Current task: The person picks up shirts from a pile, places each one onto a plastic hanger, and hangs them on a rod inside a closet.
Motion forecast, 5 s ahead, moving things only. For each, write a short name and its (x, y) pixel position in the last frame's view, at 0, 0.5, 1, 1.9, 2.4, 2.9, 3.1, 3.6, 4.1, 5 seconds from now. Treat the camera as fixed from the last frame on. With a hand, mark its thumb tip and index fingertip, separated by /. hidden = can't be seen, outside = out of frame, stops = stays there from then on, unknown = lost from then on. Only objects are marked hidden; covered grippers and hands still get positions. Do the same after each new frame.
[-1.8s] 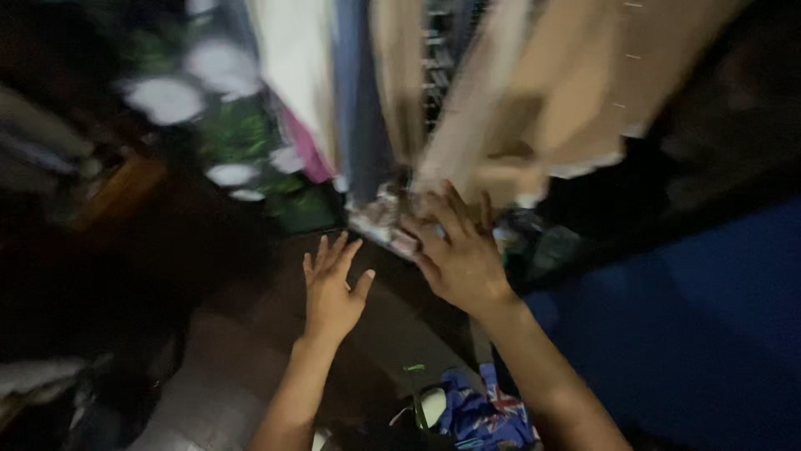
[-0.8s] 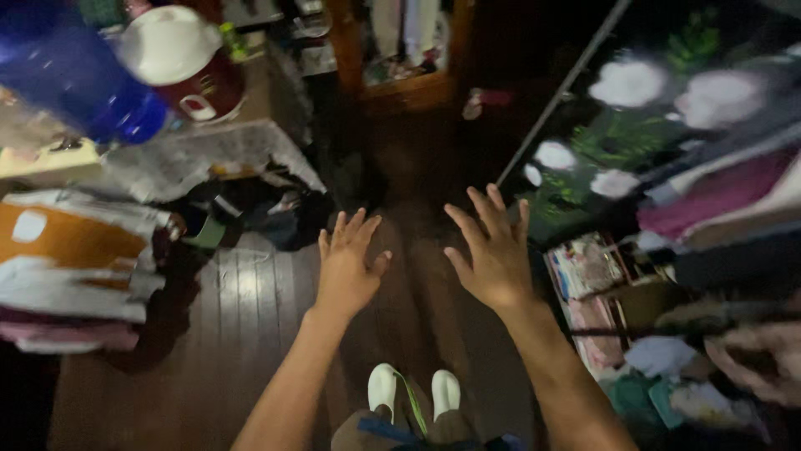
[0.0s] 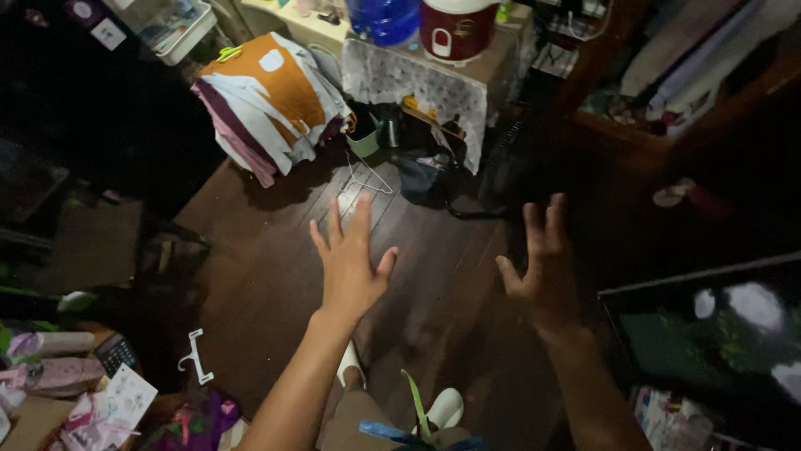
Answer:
left hand: (394, 252)/(366, 198) (270, 220)/(223, 174) (174, 198)/(124, 158) (143, 128)/(98, 108) (141, 100)/(98, 73) (96, 70)/(59, 42) (91, 69)/(54, 40) (107, 50)/(75, 22) (128, 9)/outside outside
right hand: (496, 260)/(532, 210) (360, 219)/(364, 158) (262, 186)/(246, 125) (209, 82)/(189, 30) (209, 65)/(184, 17) (168, 51)/outside (159, 54)/outside (163, 34)/outside outside outside

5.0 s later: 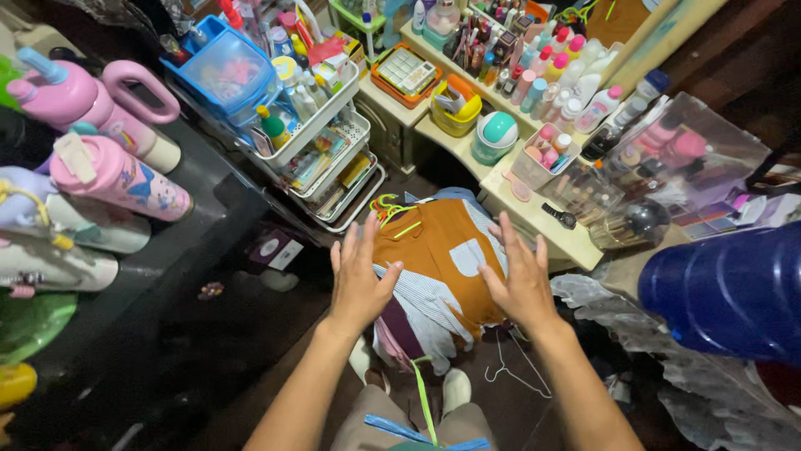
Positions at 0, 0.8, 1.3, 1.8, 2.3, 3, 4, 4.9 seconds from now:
orange and striped shirt on a neon green hanger: (434, 266) (434, 266) (429, 262) (431, 254) (446, 283) (457, 307) (422, 404) (594, 426)
left hand: (400, 267)/(376, 216) (378, 240)/(370, 226) (388, 263)/(366, 244) (400, 252)/(393, 253) (408, 268)/(399, 268) (394, 335)/(391, 317) outside/(323, 433) outside
right hand: (479, 269)/(500, 215) (451, 223)/(452, 174) (458, 245)/(449, 219) (452, 253)/(446, 228) (475, 243)/(472, 227) (541, 302)/(534, 274) (498, 450)/(588, 391) (406, 411)/(413, 381)

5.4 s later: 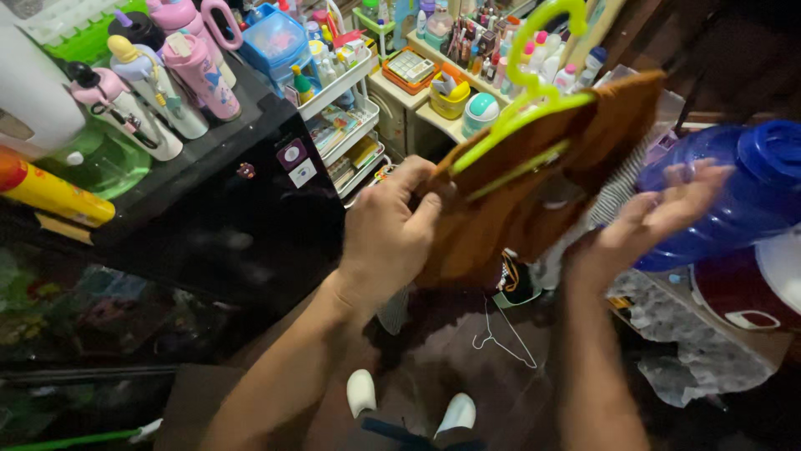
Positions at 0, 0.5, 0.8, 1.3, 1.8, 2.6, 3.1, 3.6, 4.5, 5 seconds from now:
orange and striped shirt on a neon green hanger: (532, 182) (537, 251) (499, 257) (448, 207) (440, 146) (469, 159) (475, 151) (487, 165) (508, 205) (550, 214)
left hand: (440, 192)/(444, 175) (488, 212)/(477, 207) (446, 216)/(440, 204) (336, 149)/(334, 150) (336, 145)/(334, 154) (410, 187)/(413, 173) (475, 223)/(464, 181) (462, 275)/(452, 247) (510, 234)/(499, 199) (473, 166)/(450, 112)
right hand: (636, 205)/(688, 185) (528, 240)/(534, 240) (638, 205)/(643, 179) (542, 223)/(543, 224) (536, 201)/(589, 170) (487, 191)/(479, 187) (511, 187)/(502, 170) (587, 188)/(570, 179) (607, 236)/(584, 200) (668, 254)/(628, 223)

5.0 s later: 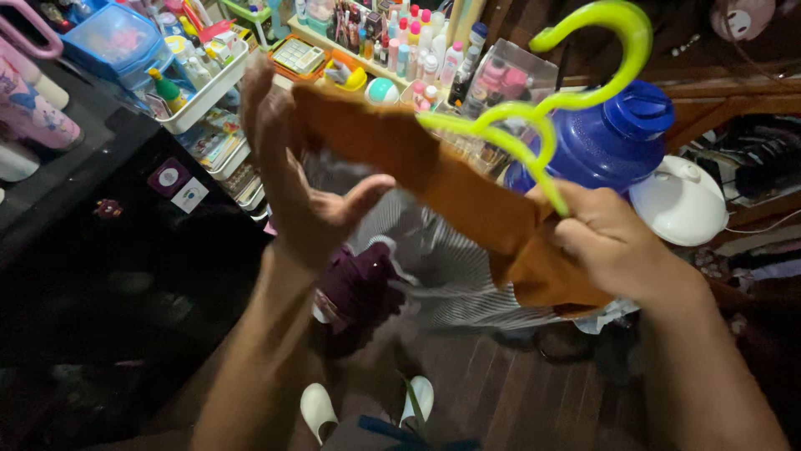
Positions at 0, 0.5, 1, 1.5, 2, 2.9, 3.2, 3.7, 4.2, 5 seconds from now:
orange and striped shirt on a neon green hanger: (451, 207) (459, 242) (451, 236) (467, 231) (476, 195) (464, 172) (474, 150) (474, 137) (454, 182) (447, 237)
left hand: (363, 172)/(322, 121) (330, 208)/(337, 190) (296, 195)/(294, 157) (339, 209)/(345, 194) (294, 252)/(285, 226) (395, 206)/(381, 210) (399, 186)/(390, 187) (360, 166)/(357, 163) (368, 196)/(360, 194) (350, 229)/(340, 219)
right hand: (557, 227)/(520, 203) (575, 236)/(543, 208) (577, 241)/(538, 212) (609, 240)/(568, 210) (648, 213)/(618, 189) (397, 191)/(408, 144) (400, 190)/(441, 162) (418, 211)/(420, 198) (435, 182)/(463, 159) (523, 185)/(521, 166)

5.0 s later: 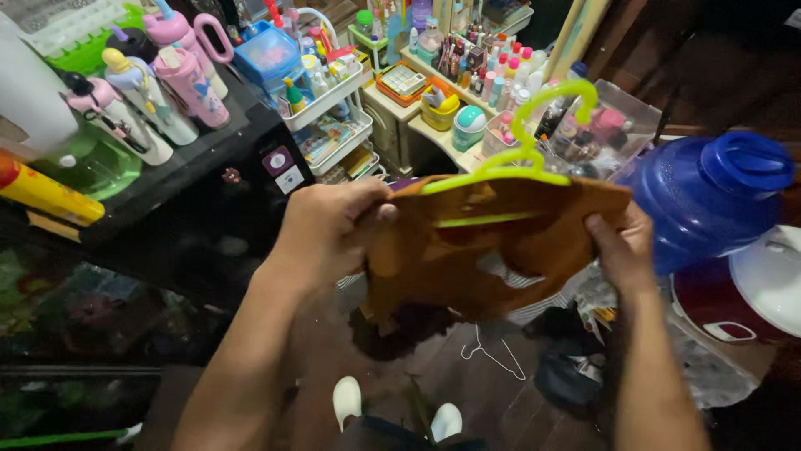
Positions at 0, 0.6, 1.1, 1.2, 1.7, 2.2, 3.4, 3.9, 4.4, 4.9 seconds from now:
orange and striped shirt on a neon green hanger: (488, 248) (478, 216) (489, 248) (471, 234) (423, 274) (424, 298) (551, 325) (517, 344) (631, 443) outside
left hand: (394, 211)/(388, 202) (350, 222)/(359, 223) (353, 274)/(363, 268) (328, 262)/(339, 257) (371, 304)/(354, 302) (374, 309)/(350, 285) (440, 336)/(438, 334) (398, 307)/(411, 277) (522, 387)/(510, 379) outside
right hand: (585, 220)/(587, 201) (559, 266)/(597, 240) (454, 255)/(485, 232) (429, 275)/(455, 250) (421, 271)/(415, 249) (431, 279)/(462, 248) (601, 281)/(634, 262) (592, 303)/(636, 293) (574, 371)/(597, 358) outside

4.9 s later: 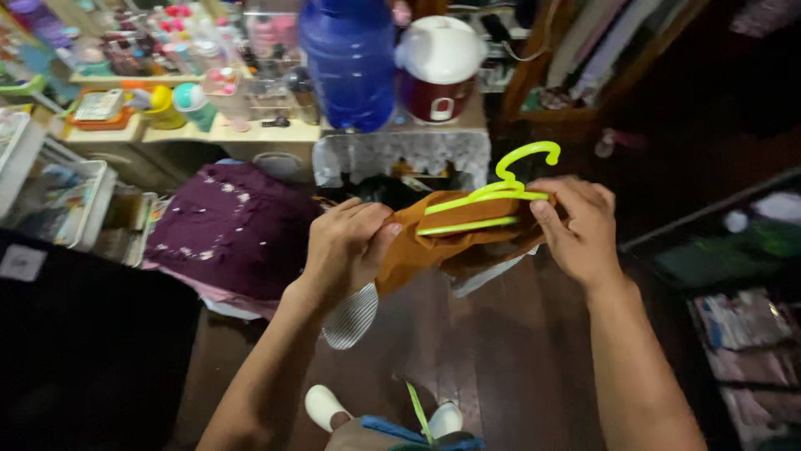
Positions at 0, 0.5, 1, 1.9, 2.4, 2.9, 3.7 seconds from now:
orange and striped shirt on a neon green hanger: (451, 241) (609, 279) (662, 239) outside outside outside outside
left hand: (395, 226)/(386, 225) (569, 244)/(551, 237) (623, 151)/(604, 145) outside outside outside outside
right hand: (534, 204)/(543, 186) (689, 243)/(703, 241) (758, 298)/(755, 287) (791, 367)/outside outside outside outside

